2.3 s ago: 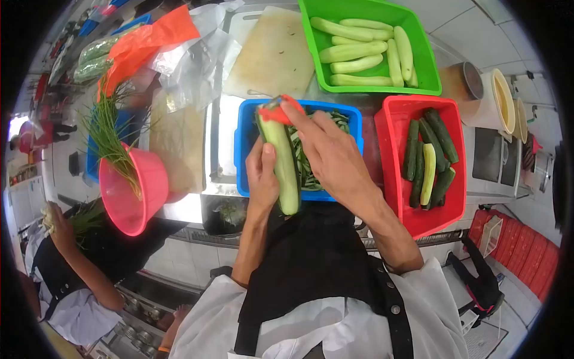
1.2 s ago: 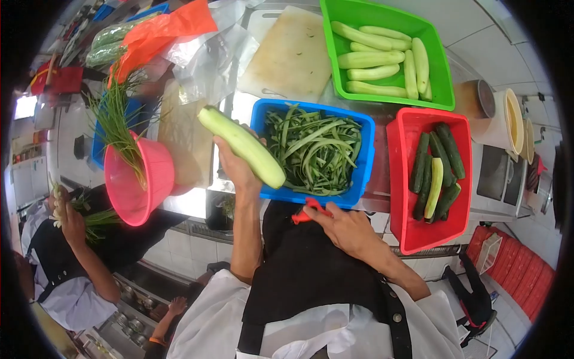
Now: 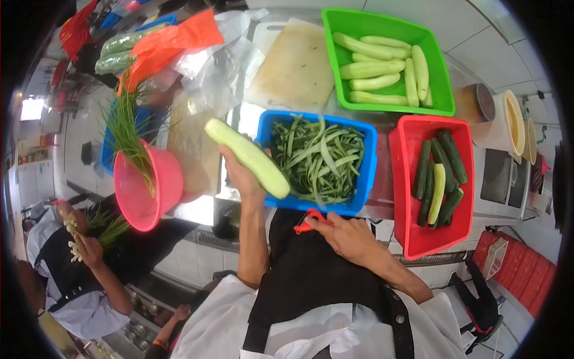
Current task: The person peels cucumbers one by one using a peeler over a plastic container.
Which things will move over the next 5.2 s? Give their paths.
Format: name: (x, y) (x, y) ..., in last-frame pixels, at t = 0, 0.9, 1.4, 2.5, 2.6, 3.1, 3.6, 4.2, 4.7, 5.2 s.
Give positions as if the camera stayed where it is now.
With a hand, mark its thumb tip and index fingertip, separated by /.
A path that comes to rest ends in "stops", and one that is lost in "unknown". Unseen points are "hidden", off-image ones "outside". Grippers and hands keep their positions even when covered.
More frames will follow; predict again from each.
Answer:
cucumber: (248, 158) (289, 164) (259, 158) (247, 148) (256, 150) (294, 171) (250, 148) (272, 159) (301, 165) (307, 169)
red peeler: (309, 222) (304, 128) (308, 215) (316, 195) (306, 173) (301, 128) (312, 193) (306, 180) (303, 125) (312, 122)
left hand: (218, 147)/(245, 136) (265, 142)/(296, 142) (223, 144)/(257, 139) (214, 138)/(233, 127) (220, 139)/(238, 128) (277, 146)/(297, 145) (213, 135)/(240, 125) (241, 138)/(269, 136) (276, 142)/(298, 136) (286, 140)/(309, 142)
right hand: (327, 223)/(307, 204) (324, 159)/(312, 126) (330, 227)/(313, 205) (337, 214)/(318, 192) (328, 200)/(308, 175) (324, 157)/(312, 126) (331, 218)/(314, 198) (326, 204)/(310, 179) (324, 157)/(314, 124) (338, 155)/(326, 122)

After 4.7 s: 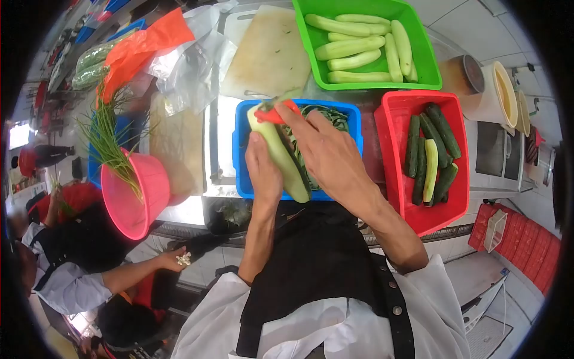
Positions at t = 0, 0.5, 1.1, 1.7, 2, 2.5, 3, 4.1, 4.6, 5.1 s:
cucumber: (280, 154) (285, 158) (264, 148) (243, 144) (286, 154) (274, 157) (288, 156) (258, 146) (244, 151) (238, 151)
red peeler: (275, 112) (284, 108) (285, 125) (302, 186) (290, 105) (330, 113) (297, 119) (311, 185) (310, 178) (290, 172)
left hand: (250, 133)/(274, 125) (259, 131)/(286, 130) (224, 124)/(257, 123) (197, 130)/(223, 116) (258, 121)/(285, 122) (237, 121)/(273, 126) (263, 114)/(288, 118) (224, 114)/(237, 113) (200, 130)/(229, 117) (197, 127)/(224, 108)
right hand: (301, 143)/(286, 110) (315, 140)/(299, 106) (310, 155)/(295, 119) (323, 206)/(303, 187) (310, 129)/(293, 97) (347, 132)/(339, 106) (322, 151)/(309, 122) (331, 212)/(312, 185) (330, 196)/(317, 173) (311, 192)/(302, 167)

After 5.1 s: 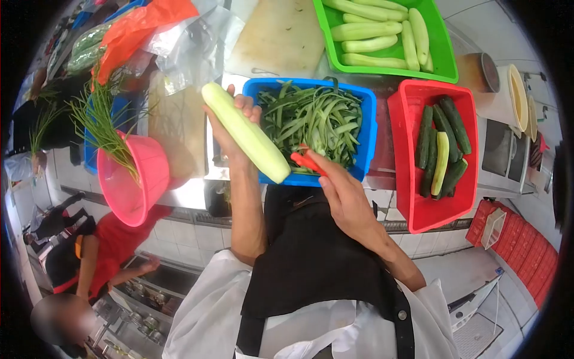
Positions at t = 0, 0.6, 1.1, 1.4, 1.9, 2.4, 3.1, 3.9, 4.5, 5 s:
cucumber: (246, 133) (234, 123) (347, 38) (369, 36) (381, 57) stops
red peeler: (306, 159) (320, 144) (411, 131) (420, 149) (401, 151) (399, 159) (406, 179) (409, 164) stops
left hand: (201, 106)/(232, 86) (188, 100)/(216, 93) (342, 2)/(333, 5) (389, 25)/(361, 13) (339, 75)/(322, 69) (309, 169)/(318, 162) (292, 236)/(295, 216) (299, 354)/(305, 340) outside outside
right hand: (326, 180)/(318, 153) (335, 170)/(334, 141) (438, 150)/(429, 143) (436, 167)/(437, 158) (410, 171)/(419, 147) (417, 166)/(419, 152) (409, 210)/(410, 201) outside outside (381, 348)/(371, 345)

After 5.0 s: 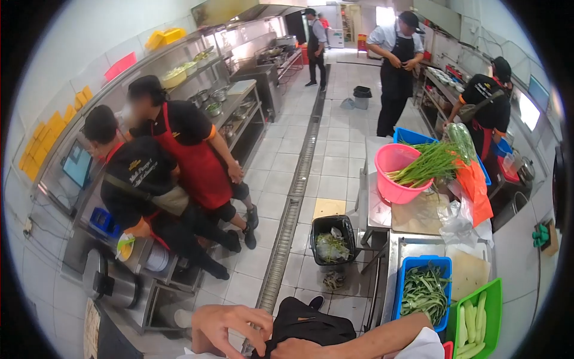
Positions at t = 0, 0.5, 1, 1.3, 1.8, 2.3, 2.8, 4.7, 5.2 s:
black face mask: hidden hidden (403, 315) (395, 331) (430, 311) (403, 292) (362, 250) hidden hidden
left hand: outside/(267, 356) (301, 312)/(325, 301) (415, 278)/(415, 299) (394, 317)/(400, 317) (434, 295)/(430, 303) (394, 272)/(392, 281) (288, 230)/(288, 243) outside unknown
right hand: outside outside/(296, 358) (415, 323)/(421, 319) (413, 332)/(415, 334) (436, 318)/(446, 314) (425, 297)/(419, 294) (437, 244)/(429, 247) outside/(417, 346) unknown

